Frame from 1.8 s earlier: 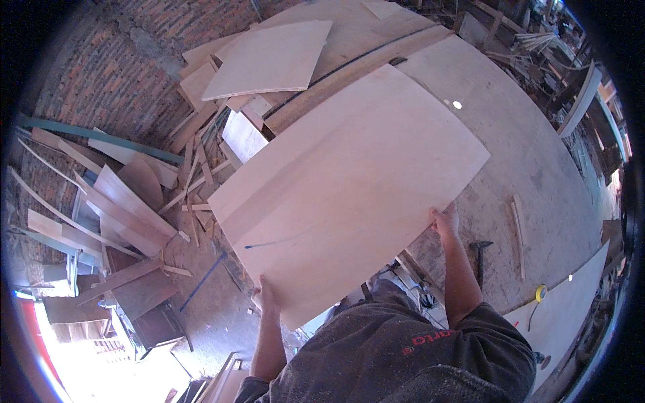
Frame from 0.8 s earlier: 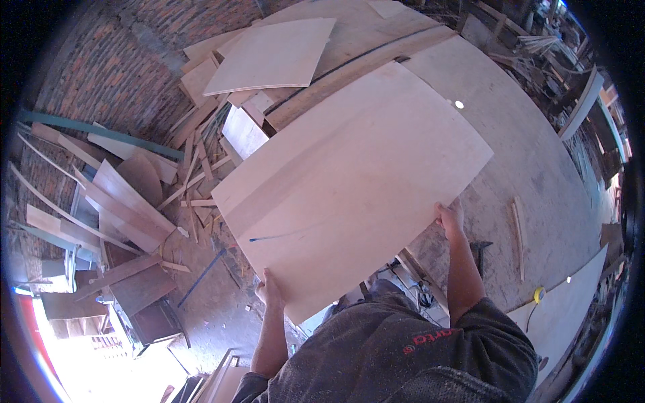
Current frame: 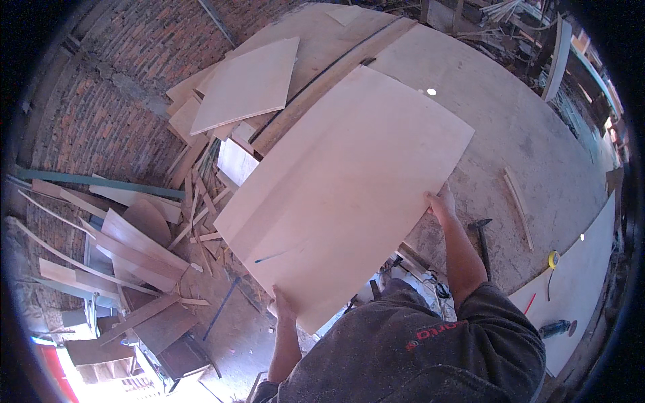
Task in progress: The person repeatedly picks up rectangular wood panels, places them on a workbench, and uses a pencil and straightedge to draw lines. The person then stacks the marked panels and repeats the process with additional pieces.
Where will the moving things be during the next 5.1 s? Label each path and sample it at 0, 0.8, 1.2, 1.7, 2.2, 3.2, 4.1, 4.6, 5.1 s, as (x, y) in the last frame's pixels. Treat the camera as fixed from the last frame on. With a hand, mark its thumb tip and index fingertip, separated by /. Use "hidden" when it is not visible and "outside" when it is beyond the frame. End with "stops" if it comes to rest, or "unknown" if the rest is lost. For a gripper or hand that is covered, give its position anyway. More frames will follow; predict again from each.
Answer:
left hand: (274, 285)/(281, 289) (276, 288)/(281, 290) (274, 286)/(282, 288) (277, 286)/(282, 289) (279, 284)/(287, 289) (268, 300)/(285, 306) (260, 288)/(275, 295) (259, 277)/(268, 280) (258, 276)/(269, 279)
right hand: (427, 193)/(437, 180) (396, 279)/(402, 279) (392, 253)/(390, 264) (380, 280)/(383, 286) (403, 268)/(407, 271) (403, 266)/(406, 271) (400, 264)/(402, 269) (404, 260)/(405, 265) (402, 258)/(404, 263)

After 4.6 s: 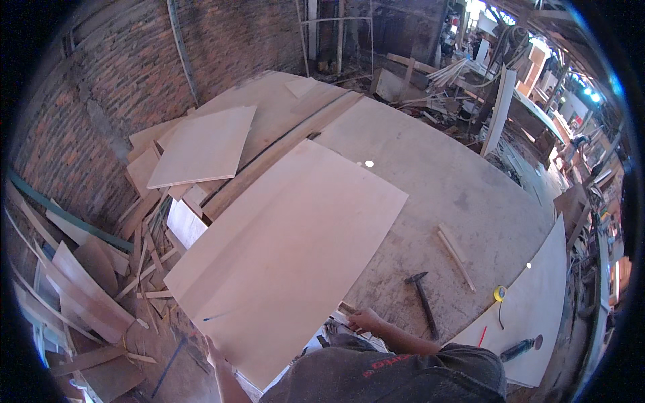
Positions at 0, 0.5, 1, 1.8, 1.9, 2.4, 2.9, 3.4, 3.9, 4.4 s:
large rectangular plywood panel with blue mark: (287, 257) (282, 257) (284, 257) (261, 285) (257, 284) (227, 211) (287, 230) (282, 216) (306, 216) (374, 240)
left hand: (206, 336)/(215, 340) (206, 334)/(216, 339) (211, 333)/(219, 340) (195, 364)/(206, 371) (191, 362)/(202, 368) (137, 326)/(146, 323) (151, 305)/(155, 296) (153, 276)/(155, 272) (141, 285)/(134, 285) (246, 233)/(190, 192)
right hand: (345, 318)/(347, 323) (343, 317)/(346, 321) (335, 314)/(331, 309) (309, 339)/(311, 343) (308, 340)/(312, 343) (378, 229)/(393, 213) (402, 125)/(407, 127) (402, 105)/(401, 111) (389, 102)/(390, 110) (382, 121)/(382, 126)

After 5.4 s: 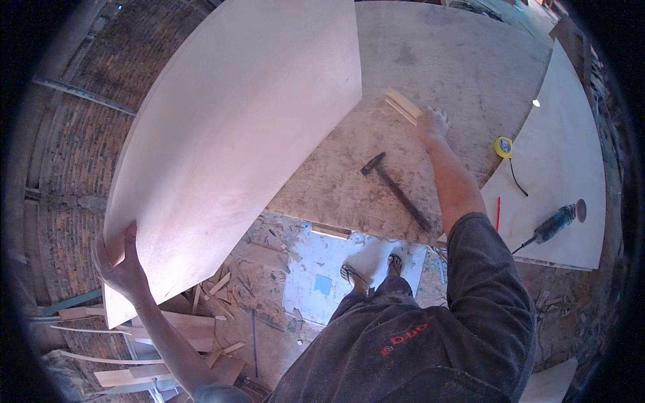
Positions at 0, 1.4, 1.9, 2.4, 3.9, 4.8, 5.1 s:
large rectangular plywood panel with blue mark: (237, 136) (182, 195) (205, 175) (263, 143) (255, 152) (190, 232) (213, 216)
short thin wood strip: (407, 104) (395, 221) (425, 196) (446, 176) (435, 174) (437, 175) (440, 180)
left hand: (130, 224)/(105, 226) (138, 196)/(107, 198) (144, 228)/(111, 233) (155, 263)/(128, 269) (152, 270)/(129, 275) (150, 259)/(142, 246) (144, 273)/(135, 262)
right hand: (424, 119)/(428, 112) (387, 245)/(388, 244) (419, 218)/(427, 216) (442, 187)/(452, 181) (440, 193)/(449, 180) (421, 206)/(433, 189) (341, 161)/(454, 101)

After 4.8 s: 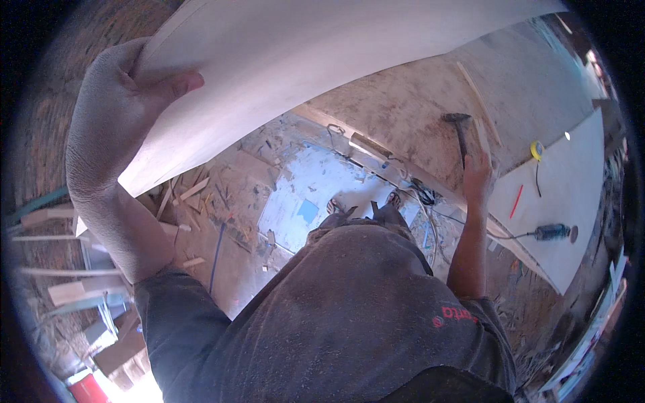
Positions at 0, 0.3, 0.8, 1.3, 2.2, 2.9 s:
large rectangular plywood panel with blue mark: (292, 55) (324, 56) (334, 87) (351, 230) (333, 260) (357, 321)
left hand: (198, 75)/(182, 62) (157, 113)/(145, 99) (133, 155)/(127, 144) (155, 233)/(147, 217) (269, 217)/(268, 210) (312, 245)/(311, 233)
right hand: (470, 157)/(484, 147) (522, 75)/(597, 97) (594, 108)/(598, 90) (587, 219)/(590, 184) (406, 313)/(424, 312) (374, 359)/(382, 363)

